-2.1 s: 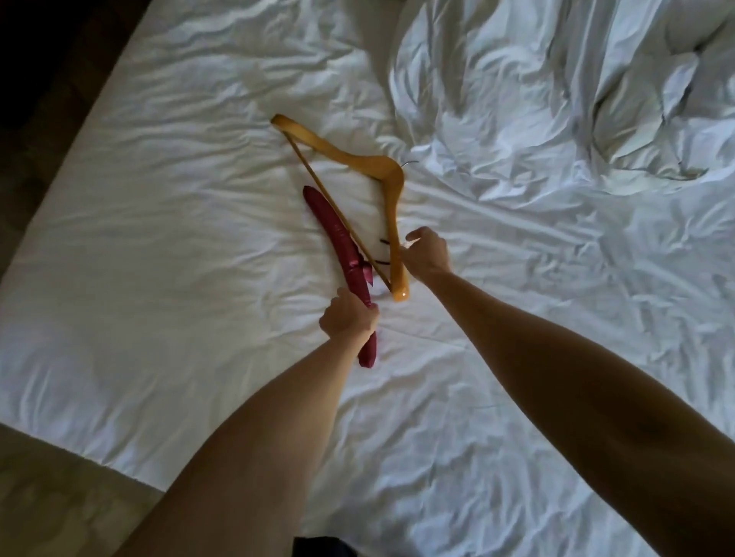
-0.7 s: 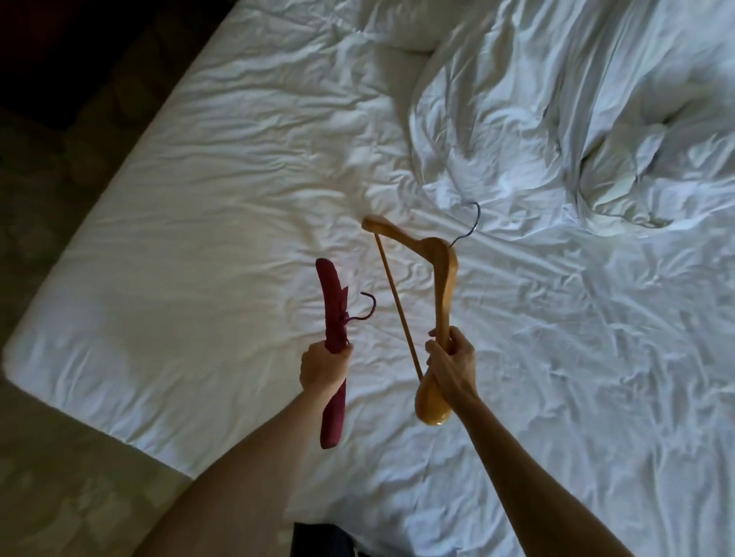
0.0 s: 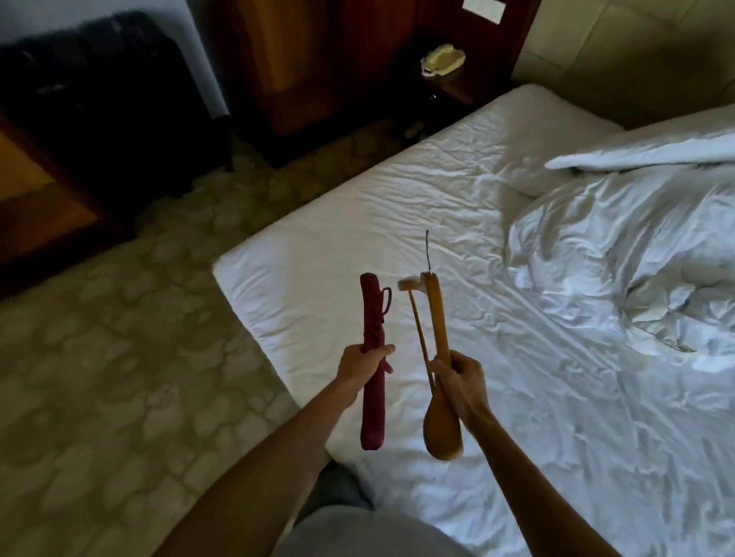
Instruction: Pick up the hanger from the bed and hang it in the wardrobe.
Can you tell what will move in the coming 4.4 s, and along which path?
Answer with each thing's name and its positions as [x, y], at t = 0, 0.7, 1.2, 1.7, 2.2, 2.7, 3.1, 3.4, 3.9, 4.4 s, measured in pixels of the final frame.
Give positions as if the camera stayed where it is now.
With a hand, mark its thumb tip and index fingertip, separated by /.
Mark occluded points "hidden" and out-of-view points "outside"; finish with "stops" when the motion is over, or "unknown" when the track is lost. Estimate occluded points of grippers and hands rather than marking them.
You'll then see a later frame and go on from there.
red padded hanger: [373, 348] [98, 455] outside outside outside outside outside outside outside outside
wide honey-coloured wooden hanger: [436, 327] [136, 392] outside outside outside outside outside outside outside outside
left hand: [393, 349]/[390, 362] [114, 434]/[126, 449] outside outside outside outside outside outside outside outside
right hand: [430, 361]/[429, 372] [148, 423]/[167, 430] outside outside outside outside outside outside outside outside

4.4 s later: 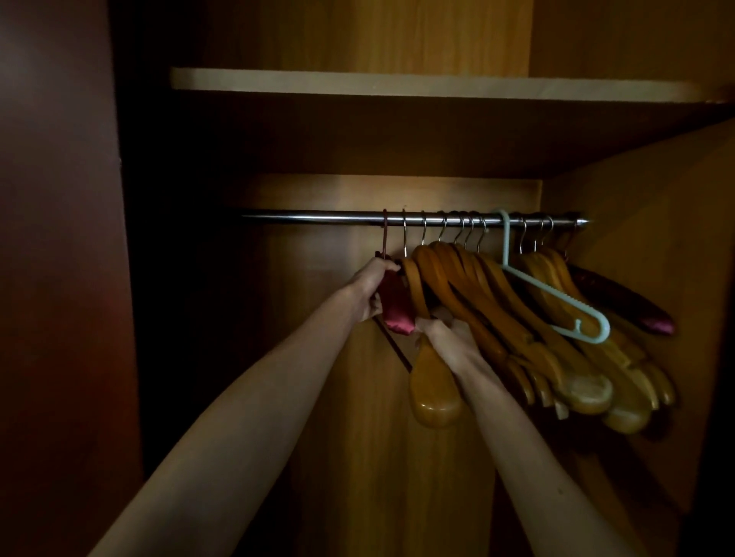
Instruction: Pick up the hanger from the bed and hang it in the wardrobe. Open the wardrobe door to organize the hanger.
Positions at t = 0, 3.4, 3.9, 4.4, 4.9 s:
wide honey-coloured wooden hanger: [421, 322] [443, 401] hidden hidden hidden
dark red sliding wardrobe door: [60, 264] outside outside [487, 521] [487, 521]
left hand: [399, 269]/[401, 282] outside outside outside outside
right hand: [408, 324]/[410, 326] outside outside outside outside

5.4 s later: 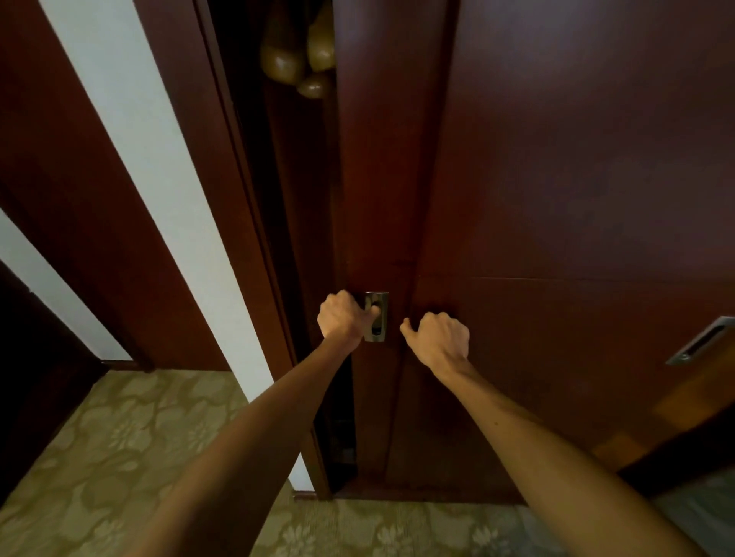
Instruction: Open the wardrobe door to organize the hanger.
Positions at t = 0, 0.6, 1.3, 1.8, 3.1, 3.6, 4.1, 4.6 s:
dark red sliding wardrobe door: [382, 230] [478, 227] [576, 235] [606, 240] [679, 141] [686, 162] stops
left hand: [374, 306]/[358, 316] [456, 309]/[438, 322] [545, 311]/[527, 325] [578, 312]/[563, 325] [578, 234]/[568, 238] outside outside outside
right hand: [405, 317]/[423, 344] [490, 319]/[511, 353] [575, 324]/[602, 353] [595, 325]/[622, 354] [585, 272]/[587, 285] outside outside outside

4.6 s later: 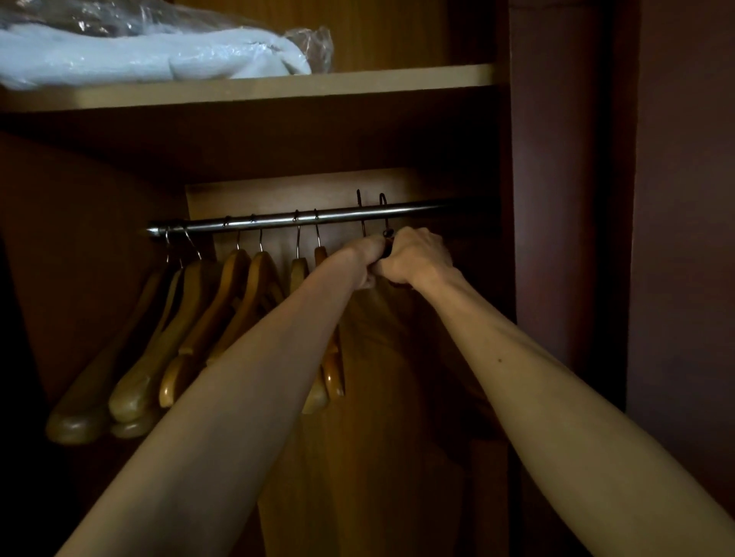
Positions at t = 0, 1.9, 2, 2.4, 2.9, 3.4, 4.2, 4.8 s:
red padded hanger: [367, 253] outside outside outside outside [480, 513] [411, 278] [416, 290]
red padded hanger: [390, 247] outside outside outside outside [440, 507] [385, 254] [387, 268]
left hand: [388, 249]/[387, 256] outside outside outside outside [430, 449]/[423, 483] [378, 233]/[370, 247] [373, 247]/[372, 257]

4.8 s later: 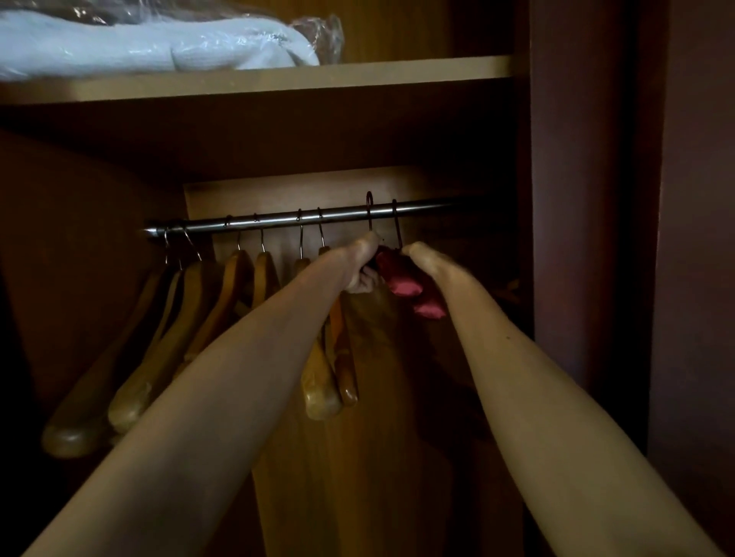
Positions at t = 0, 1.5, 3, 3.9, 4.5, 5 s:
red padded hanger: [423, 293] [440, 281] stops
wide pale wooden hanger: [315, 350] [318, 334] outside outside outside [381, 459]
slim reddish-brown wooden hanger: [340, 339] [324, 284] outside outside outside [320, 396]
left hand: [378, 249]/[378, 259] [349, 280]/[335, 295] outside outside [357, 538]/[352, 551] [340, 322]/[351, 338]
right hand: [403, 254]/[397, 271] [306, 338]/[341, 300] outside/[356, 525] outside outside [368, 395]/[367, 382]

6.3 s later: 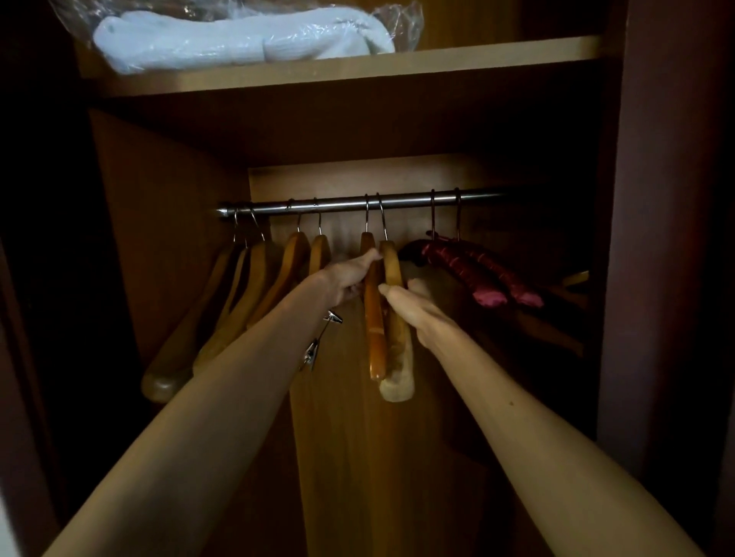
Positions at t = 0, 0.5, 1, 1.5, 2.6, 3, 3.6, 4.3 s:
wide pale wooden hanger: [396, 316] [406, 295] stops
wooden hanger with metal clips: [318, 258] [312, 293] [328, 291] [336, 279] [352, 524] [384, 542] outside [333, 381]
slim light wooden hanger: [287, 273] [282, 294] [304, 291] [317, 279] [336, 495] [359, 515] outside [381, 393]
left hand: [382, 255]/[377, 271] [322, 243]/[306, 243] [336, 266]/[315, 276] [344, 258]/[333, 269] outside outside outside [329, 329]/[335, 351]
right hand: [379, 286]/[393, 289] [363, 266]/[379, 245] [263, 321]/[315, 296] [306, 294]/[319, 279] outside/[377, 487] outside outside [321, 381]/[325, 377]

